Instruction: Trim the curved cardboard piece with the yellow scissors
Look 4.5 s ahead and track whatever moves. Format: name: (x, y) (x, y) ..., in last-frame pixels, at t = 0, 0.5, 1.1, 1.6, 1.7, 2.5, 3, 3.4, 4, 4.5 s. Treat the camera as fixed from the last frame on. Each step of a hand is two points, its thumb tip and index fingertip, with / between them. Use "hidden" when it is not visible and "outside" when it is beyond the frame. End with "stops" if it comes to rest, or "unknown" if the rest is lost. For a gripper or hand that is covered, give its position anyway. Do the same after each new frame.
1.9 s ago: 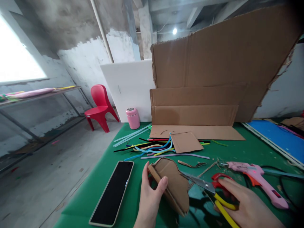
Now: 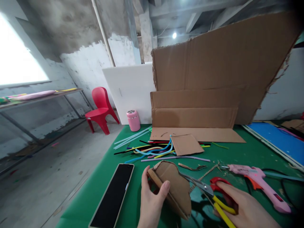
right hand: (215, 204)/(211, 187) (218, 202)/(213, 185) (215, 203)/(211, 187) (218, 206)/(212, 193) (218, 205)/(213, 192) (215, 203)/(211, 186) (215, 205)/(213, 187) (215, 206)/(214, 189) (217, 203)/(213, 186) (215, 201)/(214, 185)

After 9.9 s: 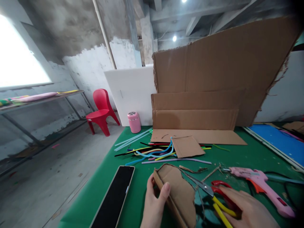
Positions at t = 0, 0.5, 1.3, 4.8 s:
curved cardboard box piece: (176, 195) (175, 195) (177, 196) (181, 199)
left hand: (165, 178)/(158, 173) (165, 178)/(157, 172) (166, 178)/(161, 175) (173, 186)/(157, 171)

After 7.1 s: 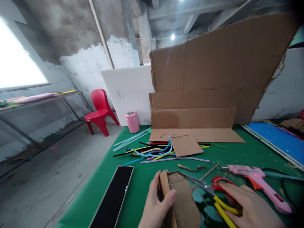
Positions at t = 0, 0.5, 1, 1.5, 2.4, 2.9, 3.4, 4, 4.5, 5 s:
curved cardboard box piece: hidden (181, 201) (179, 194) (177, 187) (170, 182) (172, 181) (172, 181) stops
right hand: (220, 203)/(215, 187) (221, 205)/(216, 190) (221, 205)/(218, 192) (221, 199)/(216, 189) (221, 198)/(218, 184) (220, 200)/(218, 184) (218, 202)/(216, 186) (216, 202)/(213, 187) (213, 203)/(210, 189) (215, 205)/(208, 193)

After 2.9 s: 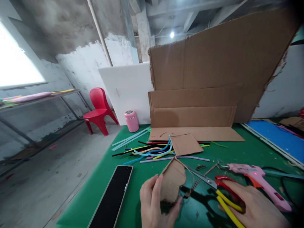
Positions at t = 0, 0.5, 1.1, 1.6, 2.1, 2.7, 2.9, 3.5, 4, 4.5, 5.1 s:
curved cardboard box piece: (171, 181) (171, 181) (171, 181) (170, 181) (169, 181) (172, 182) (173, 183) (175, 185) (175, 185) (174, 184) (178, 185)
yellow and red handled scissors: (217, 189) (216, 190) (213, 189) (211, 191) (213, 188) (212, 191) (212, 189) (214, 190) (215, 190) (214, 188) (212, 187)
left hand: (173, 191)/(161, 175) (171, 190)/(162, 175) (171, 190)/(162, 176) (171, 191)/(161, 175) (172, 191)/(158, 175) (174, 192)/(162, 176) (173, 193)/(164, 179) (175, 195)/(168, 183) (176, 197)/(169, 184) (173, 194)/(167, 181) (175, 195)/(169, 182)
right hand: (220, 199)/(218, 183) (218, 201)/(216, 185) (216, 201)/(213, 186) (213, 202)/(210, 188) (215, 204)/(208, 192) (214, 202)/(210, 189) (215, 201)/(212, 188) unknown

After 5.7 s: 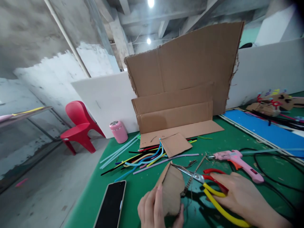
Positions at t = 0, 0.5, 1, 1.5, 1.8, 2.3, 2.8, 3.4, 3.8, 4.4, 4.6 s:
curved cardboard box piece: (171, 189) (171, 190) (172, 191) (172, 191) (171, 191) (170, 193) (167, 195) (164, 191) (167, 191) (167, 194) (170, 196)
yellow and red handled scissors: (205, 182) (204, 183) (204, 183) (204, 183) (204, 182) (207, 182) (212, 180) (207, 182) (210, 183) (213, 184) (216, 185)
left hand: (169, 198)/(160, 185) (170, 199)/(163, 188) (171, 202)/(166, 191) (171, 203)/(165, 188) (168, 200)/(158, 185) (168, 201)/(156, 182) (165, 202)/(150, 176) (164, 190)/(144, 174) (165, 192)/(146, 175) (170, 200)/(149, 177) (174, 207)/(152, 177)
right hand: (213, 191)/(208, 182) (212, 192)/(207, 179) (210, 191)/(208, 184) (211, 190)/(207, 182) (212, 190)/(206, 178) (213, 190)/(208, 177) (216, 190)/(212, 173) (212, 191)/(209, 177) (213, 191)/(211, 176) (216, 194)/(213, 175) (218, 196)/(214, 174)

